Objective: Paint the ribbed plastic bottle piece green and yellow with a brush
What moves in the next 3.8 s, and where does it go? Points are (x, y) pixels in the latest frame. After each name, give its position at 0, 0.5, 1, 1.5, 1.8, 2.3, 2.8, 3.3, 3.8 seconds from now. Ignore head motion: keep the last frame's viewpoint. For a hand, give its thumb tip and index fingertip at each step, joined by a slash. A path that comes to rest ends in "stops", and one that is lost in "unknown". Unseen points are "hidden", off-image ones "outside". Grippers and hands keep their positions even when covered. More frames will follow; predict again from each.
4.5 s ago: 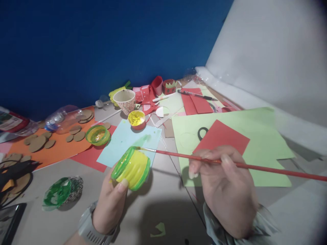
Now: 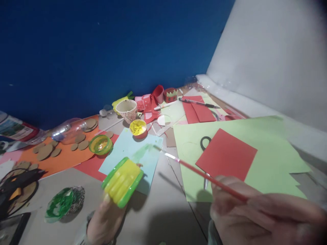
yellow and green ribbed plastic bottle piece: (123, 182) (142, 202) (146, 205) (145, 200) (147, 198) (149, 191) (149, 183) (148, 181) (149, 177)
long red paintbrush: hidden (193, 195) (192, 198) (193, 194) (192, 191) (193, 187) (191, 188) (188, 189) (181, 189)
left hand: (106, 192)/(120, 164) (134, 225)/(144, 179) (143, 227)/(148, 181) (139, 222)/(143, 177) (143, 219)/(140, 176) (143, 206)/(141, 174) (142, 197)/(140, 172) (142, 195)/(142, 173) (143, 191)/(143, 171)

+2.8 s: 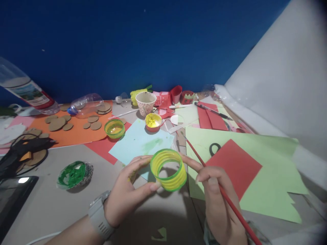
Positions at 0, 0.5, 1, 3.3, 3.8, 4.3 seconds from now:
yellow and green ribbed plastic bottle piece: (169, 170) (167, 168) (165, 165) hidden (139, 164) (140, 162)
long red paintbrush: (216, 180) (209, 181) (198, 181) (15, 128) (2, 127) hidden
right hand: (207, 172)/(199, 182) (198, 176)/(191, 181) (178, 179)/(184, 181) outside/(4, 181) outside/(5, 169) unknown

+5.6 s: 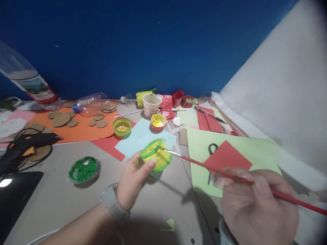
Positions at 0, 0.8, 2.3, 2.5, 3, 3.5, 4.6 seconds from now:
long red paintbrush: (243, 180) (245, 182) (256, 177) (253, 183) (250, 179) (250, 174) (242, 175)
left hand: (153, 155)/(158, 150) (159, 161)/(159, 153) (157, 160)/(158, 153) (157, 160)/(159, 152) (156, 159)/(158, 150) (155, 159)/(159, 151) (154, 157)/(158, 151)
right hand: (248, 171)/(246, 179) (247, 172)/(254, 185) (259, 172)/(269, 180) (258, 170)/(265, 180) (257, 167)/(256, 177) (257, 165)/(255, 174) (249, 165)/(246, 173)

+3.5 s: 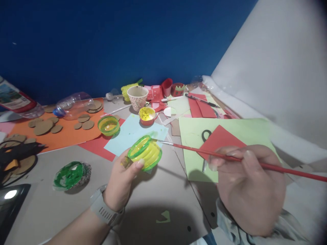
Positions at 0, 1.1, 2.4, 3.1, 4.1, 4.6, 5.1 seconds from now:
yellow and green ribbed plastic bottle piece: (145, 153) (144, 153) (146, 154) (146, 153) (147, 161) (145, 153) (146, 155)
long red paintbrush: (235, 159) (227, 161) (233, 167) (230, 176) (248, 161) (240, 177) (232, 195)
left hand: (140, 156)/(146, 146) (139, 154)/(145, 146) (141, 155)/(146, 148) (142, 155)/(146, 148) (133, 164)/(139, 151) (140, 155)/(143, 145) (142, 156)/(144, 145)
right hand: (241, 149)/(239, 160) (234, 150)/(232, 159) (236, 156)/(234, 165) (236, 166)/(235, 171) (266, 151)/(244, 157) unknown

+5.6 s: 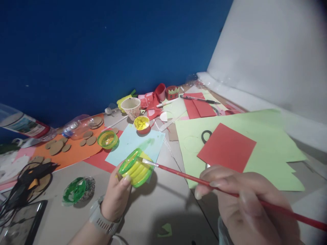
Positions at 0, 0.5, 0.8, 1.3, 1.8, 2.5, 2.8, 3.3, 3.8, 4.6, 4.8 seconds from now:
long red paintbrush: (225, 191) (220, 198) (218, 203) (214, 205) (215, 199) (198, 181) (199, 181) (209, 176) (210, 175) (212, 166) (212, 165)
right hand: (239, 187)/(221, 189) (236, 196)/(217, 197) (238, 202)/(219, 196) (235, 213)/(214, 202) (235, 210)/(217, 201) (218, 185)/(199, 179) (219, 185)/(201, 178) (221, 178)/(205, 172) (223, 172)/(209, 171) (220, 160)/(206, 164) (220, 159)/(206, 163)

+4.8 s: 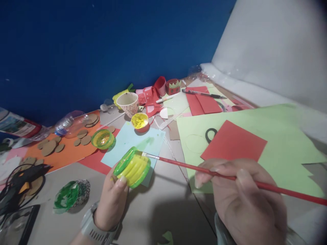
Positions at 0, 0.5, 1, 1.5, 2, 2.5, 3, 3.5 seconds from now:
long red paintbrush: (225, 177) (224, 178) (225, 181) (222, 173) (225, 165) (225, 177) (222, 168) (222, 166)
right hand: (234, 169)/(218, 176) (234, 171)/(218, 178) (234, 169)/(216, 175) (226, 161)/(210, 168) (227, 154)/(212, 164) (227, 162)/(211, 171) (223, 155)/(209, 163) (222, 151)/(208, 161)

